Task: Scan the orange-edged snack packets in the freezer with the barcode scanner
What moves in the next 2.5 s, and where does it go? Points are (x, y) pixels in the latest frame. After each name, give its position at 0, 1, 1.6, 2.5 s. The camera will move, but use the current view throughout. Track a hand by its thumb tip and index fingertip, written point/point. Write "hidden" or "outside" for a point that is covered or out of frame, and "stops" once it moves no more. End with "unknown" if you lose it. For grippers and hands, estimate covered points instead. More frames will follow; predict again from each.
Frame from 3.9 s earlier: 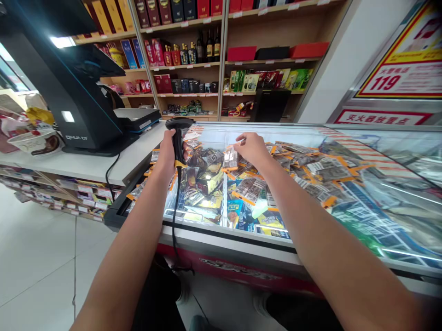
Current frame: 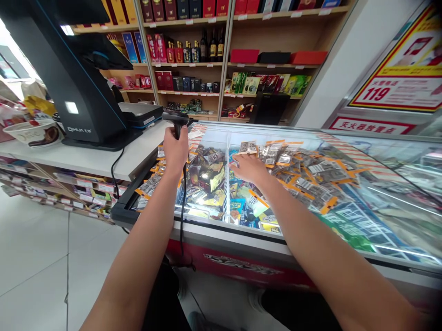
black barcode scanner: (176, 123) (181, 122) (213, 142) (175, 125)
left hand: (187, 122)/(180, 132) (188, 125)/(185, 132) (212, 137)/(215, 150) (179, 120)/(178, 132)
right hand: (230, 164)/(233, 157) (191, 158)/(197, 154) (250, 137)/(252, 136) (218, 151)/(220, 145)

